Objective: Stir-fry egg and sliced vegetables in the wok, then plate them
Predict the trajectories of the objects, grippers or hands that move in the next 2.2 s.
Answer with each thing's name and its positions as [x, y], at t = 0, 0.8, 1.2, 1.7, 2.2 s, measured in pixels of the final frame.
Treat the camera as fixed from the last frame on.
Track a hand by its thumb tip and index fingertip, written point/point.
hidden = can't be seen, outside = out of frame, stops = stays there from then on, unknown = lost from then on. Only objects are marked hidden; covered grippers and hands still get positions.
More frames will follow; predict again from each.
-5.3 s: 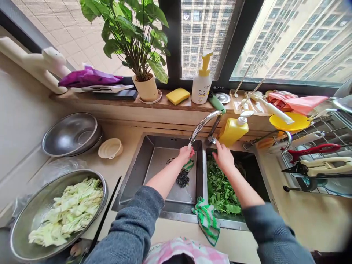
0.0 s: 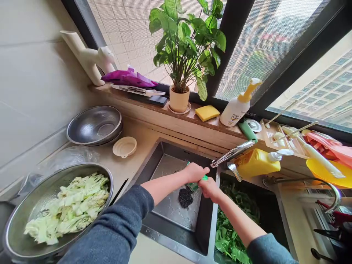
green and white striped cloth: [204, 178] [197, 198] [205, 180] [202, 192] [189, 200]
left hand: [202, 175]/[204, 173] [201, 210]/[193, 205] [202, 178]/[204, 176] [201, 187]/[201, 186] [177, 217]/[177, 201]
right hand: [198, 183]/[203, 186] [202, 193]/[194, 186] [204, 183]/[205, 184] [194, 202]/[200, 203] [192, 209]/[193, 205]

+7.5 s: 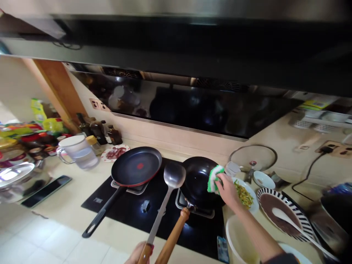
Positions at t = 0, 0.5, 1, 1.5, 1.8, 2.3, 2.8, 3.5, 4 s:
green and white striped cloth: [215, 178] [186, 186] [189, 193] [182, 183] [216, 172] [199, 208] [189, 233] [195, 245] [193, 243]
metal spatula with wooden handle: hidden [164, 209] [156, 208] [158, 208] [157, 212] [161, 215] [169, 204] [181, 195] [179, 195]
right hand: [217, 181]/[214, 178] [188, 184]/[183, 183] [191, 191]/[188, 189] [186, 182]/[182, 182] [207, 180]/[207, 179] [195, 200]/[191, 200] [188, 241]/[182, 234] [196, 249]/[190, 239] [194, 248]/[189, 240]

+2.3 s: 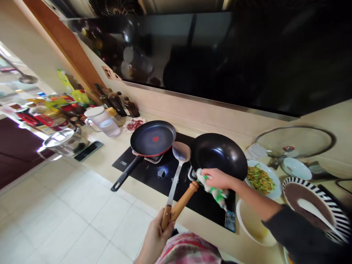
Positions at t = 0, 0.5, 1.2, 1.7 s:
green and white striped cloth: [212, 188] [200, 202] [204, 213] [202, 211]
metal spatula with wooden handle: [174, 186] [181, 179] [194, 172] [192, 170]
left hand: [176, 219]/[174, 213] [168, 210]/[172, 202] [184, 172]/[181, 180] [175, 182]/[176, 180]
right hand: [208, 179]/[204, 179] [198, 208]/[193, 202] [205, 216]/[200, 207] [203, 215]/[199, 208]

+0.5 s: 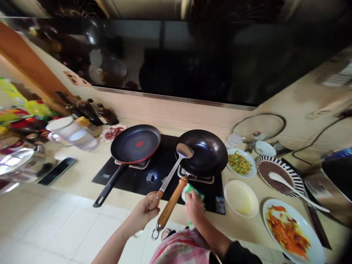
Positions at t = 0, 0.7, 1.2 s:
green and white striped cloth: [191, 196] [196, 204] [195, 203]
metal spatula with wooden handle: [169, 177] [181, 168] [180, 167]
left hand: [159, 209]/[163, 200] [171, 170]/[170, 178] [165, 183]/[166, 180]
right hand: [190, 202]/[185, 197] [198, 207]/[192, 200] [196, 207]/[191, 201]

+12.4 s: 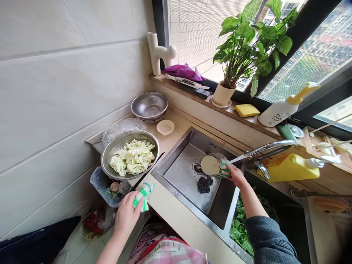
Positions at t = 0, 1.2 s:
green and white striped cloth: [144, 196] [223, 163]
left hand: [144, 199]/[143, 193] [220, 158]/[218, 160]

